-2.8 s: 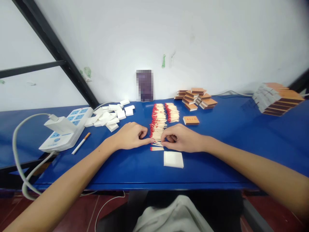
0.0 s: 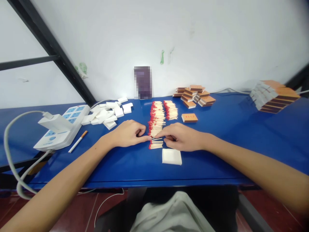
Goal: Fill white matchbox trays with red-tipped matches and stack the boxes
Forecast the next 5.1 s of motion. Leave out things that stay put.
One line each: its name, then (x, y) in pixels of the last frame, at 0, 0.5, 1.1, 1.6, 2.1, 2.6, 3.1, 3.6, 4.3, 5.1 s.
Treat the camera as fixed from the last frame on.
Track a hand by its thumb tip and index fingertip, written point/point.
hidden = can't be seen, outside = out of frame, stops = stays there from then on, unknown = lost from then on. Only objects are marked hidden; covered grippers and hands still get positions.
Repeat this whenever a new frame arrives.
left hand: (152, 138)/(137, 138) (151, 137)/(137, 138) (152, 138)/(137, 138) (150, 138)/(137, 137) (153, 144)/(150, 141) (153, 146)/(151, 143) (154, 143)/(151, 142) stops
right hand: (169, 140)/(155, 142) (168, 141)/(156, 143) (168, 141)/(155, 143) (167, 141)/(155, 143) (164, 143)/(158, 144) (161, 146)/(158, 145) (161, 147)/(158, 144) (167, 158)/(160, 143) (162, 139)/(161, 141) (163, 142)/(163, 142)

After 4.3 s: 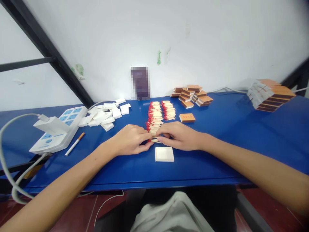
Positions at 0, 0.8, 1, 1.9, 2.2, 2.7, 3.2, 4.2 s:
right hand: (159, 140)/(158, 142) (160, 142)/(161, 143) (160, 142)/(161, 143) (162, 143)/(163, 143) (162, 142)/(162, 143) (164, 142)/(164, 143) (164, 143)/(165, 143) (163, 144)/(165, 146)

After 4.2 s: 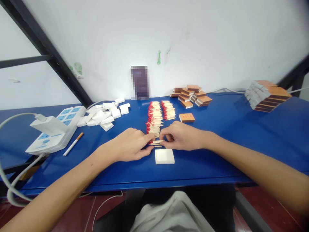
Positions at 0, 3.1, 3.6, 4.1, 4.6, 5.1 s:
white matchbox tray: (165, 157) (161, 152) (161, 151) (160, 151) stops
small bunch of red-tipped matches: (156, 142) (161, 154) (161, 152) (160, 152) stops
right hand: (164, 144)/(165, 146) (164, 160)/(157, 157) (164, 159)/(158, 155) (163, 159)/(158, 155) (161, 159)/(156, 156) (162, 158)/(159, 156)

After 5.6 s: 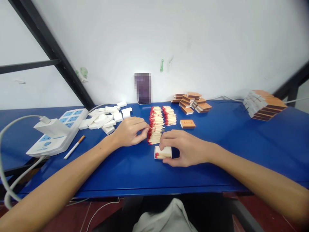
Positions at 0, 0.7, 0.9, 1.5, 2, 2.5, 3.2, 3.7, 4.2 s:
white matchbox tray: (163, 152) (159, 158) stops
small bunch of red-tipped matches: (162, 155) (159, 161) stops
left hand: (147, 128)/(148, 132) (153, 137)/(150, 141) (151, 140)/(149, 143) (153, 142)/(152, 143) (153, 140)/(154, 141) (153, 141)/(153, 142) (152, 140)/(152, 143) (153, 141)/(153, 143) (151, 138)/(152, 138)
right hand: (165, 160)/(163, 154) (166, 141)/(163, 141) (165, 142)/(163, 144) (165, 143)/(165, 146) (165, 143)/(164, 145) (165, 145)/(166, 148) (164, 145)/(166, 149) (164, 144)/(157, 143) (165, 144)/(156, 146)

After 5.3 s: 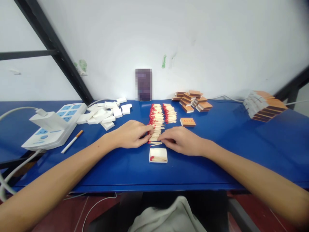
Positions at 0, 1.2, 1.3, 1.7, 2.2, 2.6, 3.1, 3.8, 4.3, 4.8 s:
left hand: (150, 136)/(149, 138) (149, 139)/(142, 140) (148, 138)/(139, 139) (148, 141)/(132, 142) (151, 143)/(133, 141) (151, 141)/(133, 141) (151, 142)/(133, 141) (151, 140)/(133, 142) stops
right hand: (164, 142)/(157, 143) (163, 144)/(160, 147) (162, 144)/(160, 146) (160, 146)/(159, 145) (159, 145)/(158, 147) (159, 146)/(158, 148) (161, 146)/(160, 149) (161, 144)/(159, 148) (161, 145)/(159, 149) (161, 144)/(155, 144)

